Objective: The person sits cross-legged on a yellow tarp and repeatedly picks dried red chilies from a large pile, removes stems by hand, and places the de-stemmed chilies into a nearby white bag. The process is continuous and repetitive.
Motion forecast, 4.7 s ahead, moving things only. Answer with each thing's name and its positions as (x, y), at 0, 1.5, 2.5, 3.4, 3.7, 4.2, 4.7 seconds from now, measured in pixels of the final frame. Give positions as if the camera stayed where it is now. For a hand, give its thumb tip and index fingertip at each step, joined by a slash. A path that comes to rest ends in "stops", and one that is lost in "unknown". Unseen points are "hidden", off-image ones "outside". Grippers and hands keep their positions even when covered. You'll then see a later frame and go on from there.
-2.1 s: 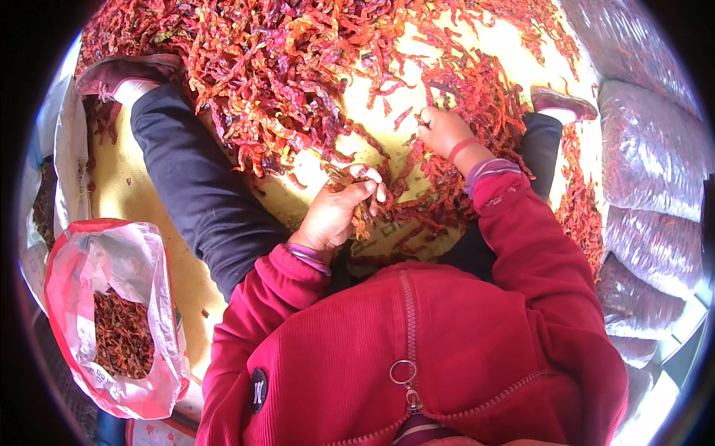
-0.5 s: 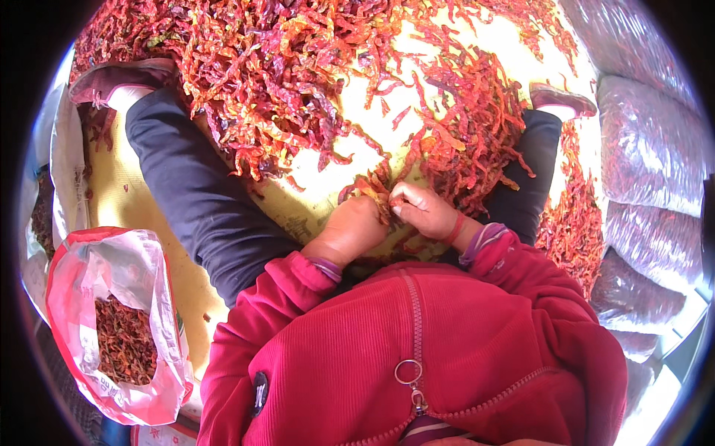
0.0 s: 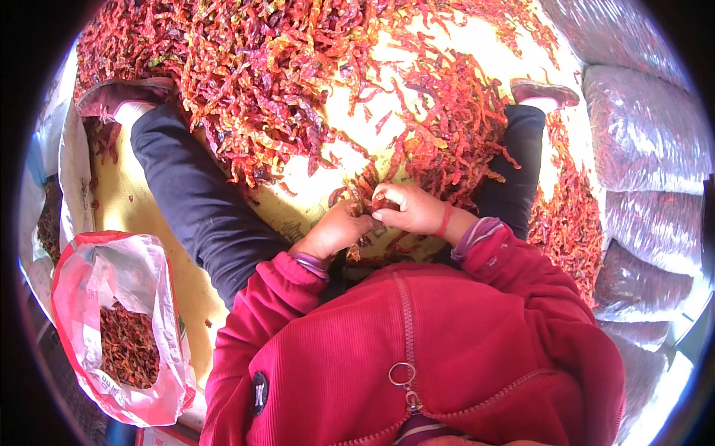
bunch of pale dried chilies and stems: (357, 210) (350, 206) (354, 200) (354, 201) (352, 199) (346, 191) (342, 185)
dark red dried chili: (382, 204) (378, 177) hidden hidden hidden hidden hidden
left hand: (375, 221)/(380, 212) (368, 195)/(374, 194) (362, 200)/(369, 202) (369, 193)/(369, 201) (371, 185)/(373, 192) (364, 177)/(371, 176) (364, 185)/(369, 182)
right hand: (378, 216)/(377, 204) (385, 178)/(376, 167) (427, 143)/(418, 136) (430, 112)/(433, 109) (416, 150)/(417, 147) (376, 180)/(366, 173) (375, 185)/(376, 194)

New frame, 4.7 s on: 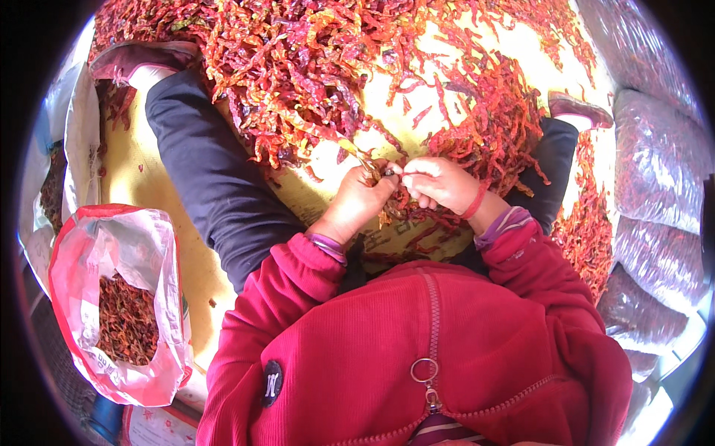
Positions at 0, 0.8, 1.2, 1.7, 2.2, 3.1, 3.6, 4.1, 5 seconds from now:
bunch of pale dried chilies and stems: (371, 174) (372, 185) (378, 199) (337, 186) (349, 190) (378, 220) (284, 249) (285, 246) (306, 223)
left hand: (395, 177)/(400, 175) (390, 189)/(398, 186) (386, 173)/(399, 184) (354, 167)/(358, 175) (368, 182)/(371, 187) (397, 216)/(401, 209) (305, 239)/(311, 236) (308, 240)/(315, 238) (322, 210)/(329, 212)
right hand: (407, 179)/(406, 188) (432, 138)/(426, 128) (406, 193)/(414, 192) (502, 145)/(499, 139) (499, 145)/(500, 148) (407, 226)/(400, 211) (479, 177)/(479, 168) (391, 237)/(394, 230) (406, 161)/(399, 153)

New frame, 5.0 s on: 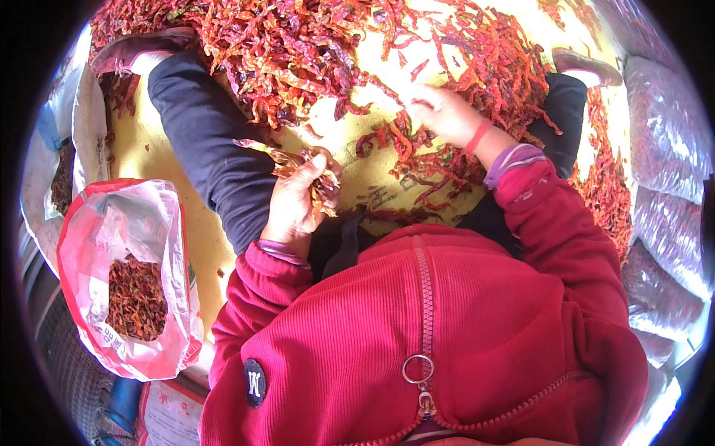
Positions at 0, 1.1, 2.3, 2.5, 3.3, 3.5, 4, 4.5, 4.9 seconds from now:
small heap of red chilies: (497, 80) (495, 100) (485, 103) (485, 103) (526, 126) (518, 89) hidden hidden hidden
handful of red dried chilies: hidden hidden hidden hidden hidden hidden outside (426, 69) (446, 110)
left hand: (317, 158)/(325, 161) (327, 170)/(330, 170) (139, 299)/(123, 293) (131, 288)/(129, 280) (150, 249)/(146, 234) (172, 219)/(172, 202) (371, 153)/(373, 140) (358, 143)/(358, 134) (384, 182)/(381, 168)
right hand: (405, 112)/(398, 106) (410, 161)/(412, 158) (426, 151)/(425, 154) (410, 144)/(406, 136) (496, 199)/(492, 194) (472, 166)/(469, 162) outside (439, 75)/(444, 46) (470, 141)/(463, 118)

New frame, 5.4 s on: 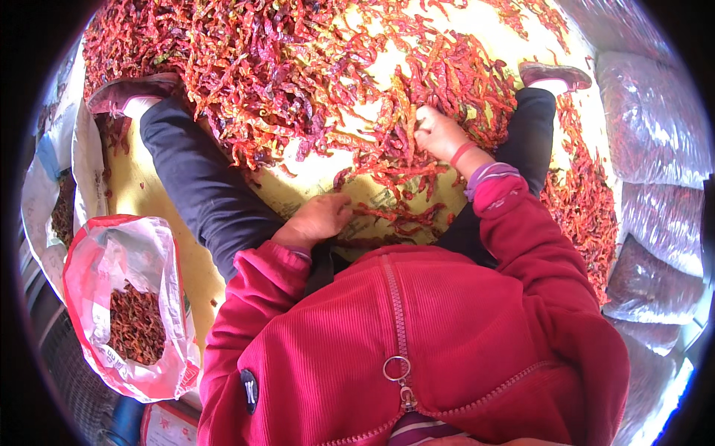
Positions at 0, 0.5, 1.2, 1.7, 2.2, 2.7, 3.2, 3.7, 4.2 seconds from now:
short red dried chili: hidden hidden hidden hidden (391, 168) (378, 191) (395, 220) hidden hidden
left hand: (350, 211)/(347, 200) (345, 206)/(342, 196) (374, 189)/(381, 173) (354, 193)/(364, 194) (373, 197)/(386, 190) (371, 202)/(378, 207) (381, 228)/(385, 238) (371, 225)/(368, 225) (363, 213)/(373, 210)
right hand: (415, 131)/(416, 118) (400, 116)/(404, 113) (387, 184)/(388, 175) (400, 159)/(404, 158) (408, 187)/(405, 190) (382, 200)/(371, 187) (393, 230)/(392, 225) (408, 210)/(407, 203) (428, 202)/(418, 196)

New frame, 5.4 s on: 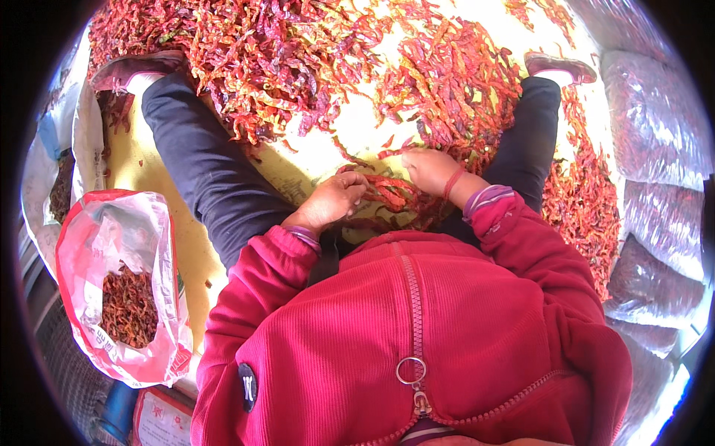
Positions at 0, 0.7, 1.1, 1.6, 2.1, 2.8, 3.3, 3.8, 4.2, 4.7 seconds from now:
left hand: (367, 188)/(370, 191) (365, 186)/(366, 190) (366, 181)/(370, 183) (367, 177)/(373, 178) (360, 177)/(363, 175) (360, 180)/(364, 178) (371, 174)/(377, 174) (362, 160)/(365, 169) (364, 161)/(371, 159) (365, 163)/(371, 163)
right hand: (409, 167)/(406, 164) (412, 110)/(411, 102) (411, 154)/(405, 147) (443, 124)/(445, 107) (445, 143)/(439, 142) (424, 98)/(429, 99) (436, 128)/(435, 129) (404, 99)/(402, 80) (430, 111)/(427, 109) (415, 86)/(413, 79)

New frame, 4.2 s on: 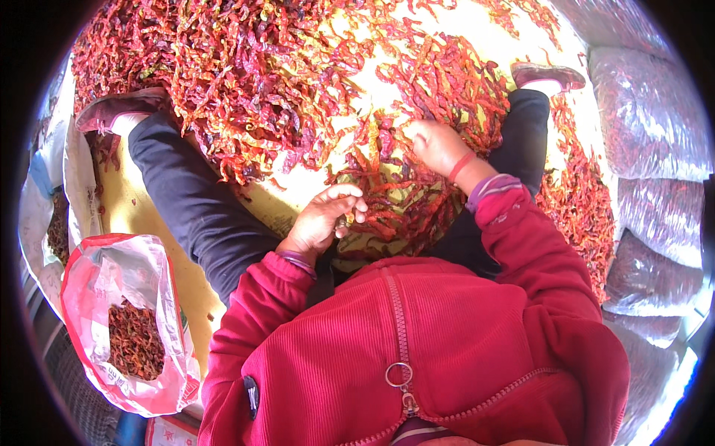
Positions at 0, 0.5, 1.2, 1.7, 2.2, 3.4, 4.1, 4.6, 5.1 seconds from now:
small bunch of chili stems: (345, 220) (343, 222) (348, 228) (348, 227) (343, 223) (322, 242) (326, 241) hidden hidden
left hand: (352, 197)/(359, 194) (353, 199)/(359, 197) (358, 207)/(362, 209) (360, 211)/(366, 206) (352, 194)/(364, 187) (333, 213)/(336, 218) (334, 214)/(336, 223) (385, 224)/(391, 229) (380, 224)/(383, 232)
right hand: (416, 137)/(413, 134) (400, 110)/(397, 103) (399, 156)/(390, 140) (368, 112)/(360, 108) (366, 179)/(362, 171) (442, 182)/(432, 176) (398, 148)/(403, 146) (398, 204)/(393, 204) (390, 212)/(386, 211)

